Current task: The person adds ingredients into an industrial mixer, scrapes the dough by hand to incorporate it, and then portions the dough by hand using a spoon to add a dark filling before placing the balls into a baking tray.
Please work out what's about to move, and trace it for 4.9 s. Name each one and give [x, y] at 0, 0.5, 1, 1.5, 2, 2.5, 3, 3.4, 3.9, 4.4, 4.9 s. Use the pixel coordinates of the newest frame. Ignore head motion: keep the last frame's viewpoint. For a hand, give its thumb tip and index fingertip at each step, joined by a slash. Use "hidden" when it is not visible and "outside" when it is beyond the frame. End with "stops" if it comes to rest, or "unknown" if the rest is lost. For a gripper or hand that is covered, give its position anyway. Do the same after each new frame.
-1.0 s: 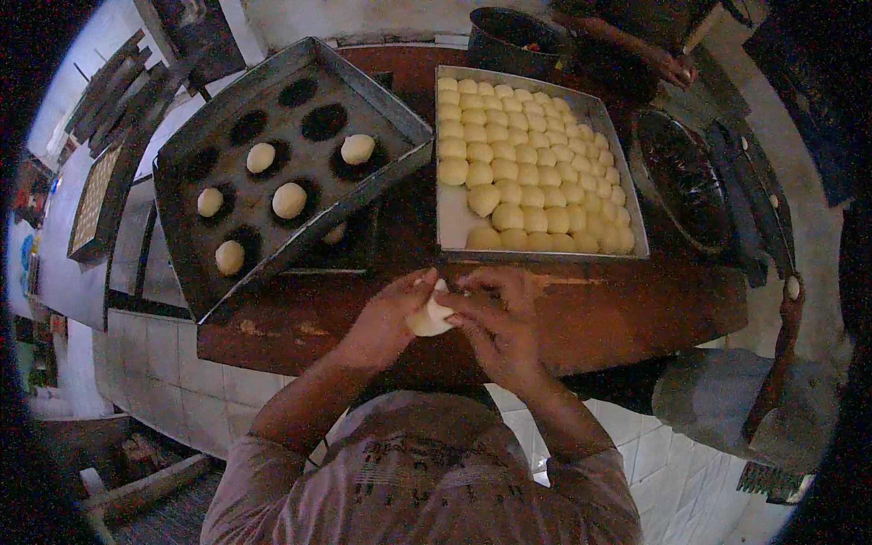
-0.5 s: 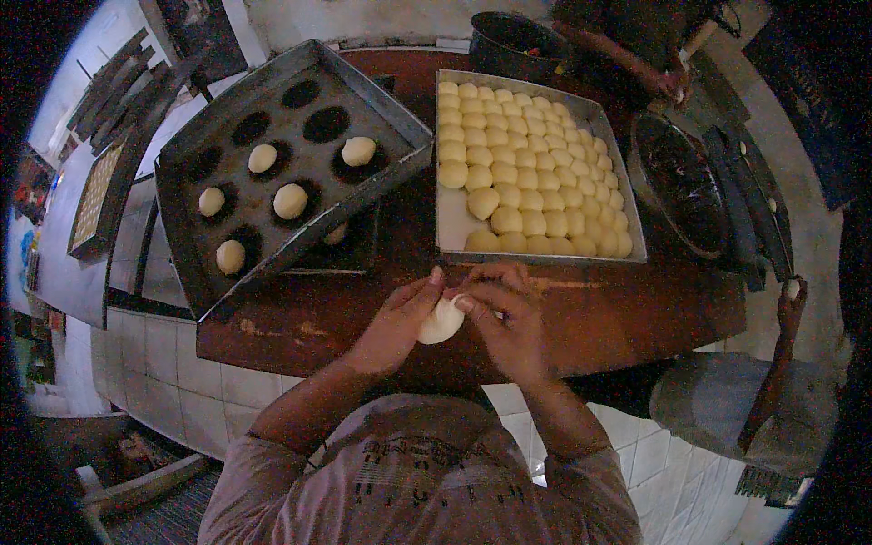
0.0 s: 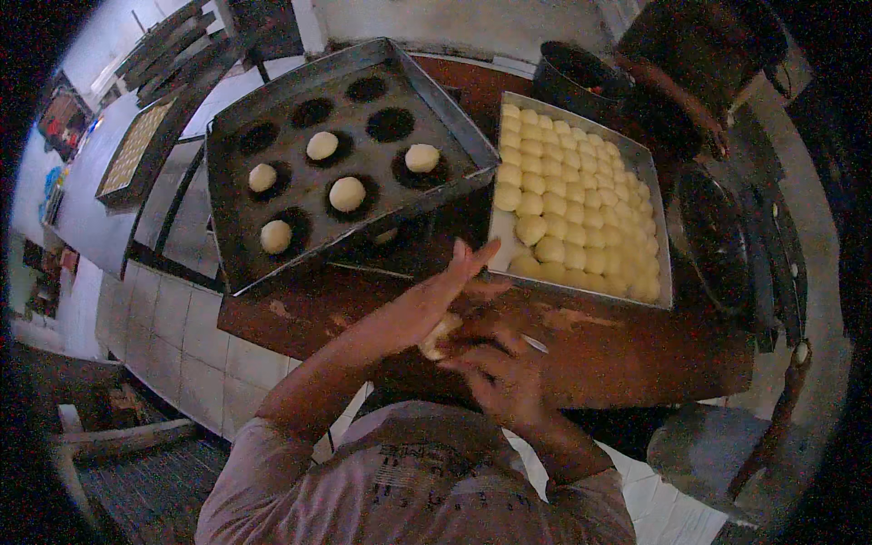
pale dough ball: [439, 338] [422, 282] [395, 211] [381, 114] [395, 131] [393, 126] [399, 117] stops
pale dough ball: [507, 198] [507, 198] [507, 198] [507, 198] [507, 198] [507, 198] [507, 198] [525, 207] [538, 150] [484, 246] [478, 257]
metal spoon: [531, 342] [531, 342] [531, 342] [531, 342] [531, 342] [531, 342] [531, 342] [579, 294] [626, 240] [621, 246] [614, 255]
left hand: [460, 254]/[493, 274] [482, 307]/[461, 254] [418, 230]/[412, 187] [350, 136]/[359, 112] [391, 151]/[398, 119] [400, 140]/[398, 115] [423, 117]/[414, 96] [510, 205]/[515, 193] [553, 148]/[553, 139] [511, 238]/[500, 212] [508, 267]/[497, 240]
right hand: [454, 361]/[453, 348] [452, 294]/[449, 288] [391, 238]/[365, 181] [398, 116]/[399, 86] [589, 299]/[598, 274] [565, 357]/[572, 339] [526, 359]/[533, 334] [566, 322]/[571, 312] [623, 264]/[626, 248] [670, 244]/[672, 241] [664, 232]/[659, 226]

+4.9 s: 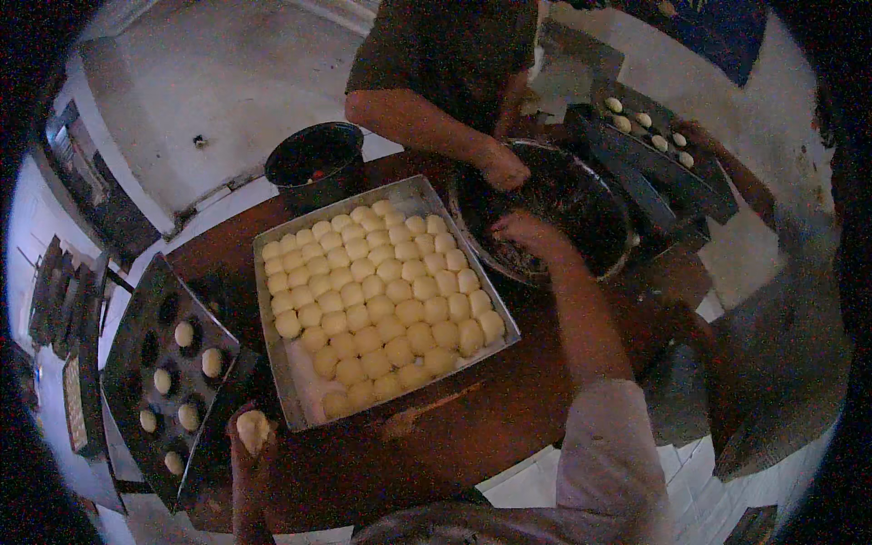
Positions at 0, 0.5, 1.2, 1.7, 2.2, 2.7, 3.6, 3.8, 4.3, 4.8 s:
pale dough ball: [253, 432] [334, 415] [310, 444] [328, 466] [297, 474] [300, 477] [279, 486] [274, 494] [233, 456] [195, 439]
metal spoon: [364, 367] [337, 398] [328, 452] [366, 480] [366, 480] [366, 480] [366, 480] [366, 480] hidden hidden
left hand: [270, 434]/[262, 409] [335, 416]/[326, 393] [310, 467]/[307, 444] [328, 492]/[311, 448] [281, 456]/[303, 447] [293, 459]/[311, 449] [258, 450]/[297, 454] [205, 437]/[264, 419] [254, 454]/[221, 426] [212, 431]/[183, 408]
right hand: [501, 238]/[495, 234] [357, 424]/[353, 404] [364, 477]/[338, 457] [353, 476]/[334, 442] [327, 489]/[311, 481] [317, 482]/[297, 472] [300, 486]/[282, 478] [291, 501]/[283, 498] [259, 450]/[255, 437] [195, 454]/[158, 425]

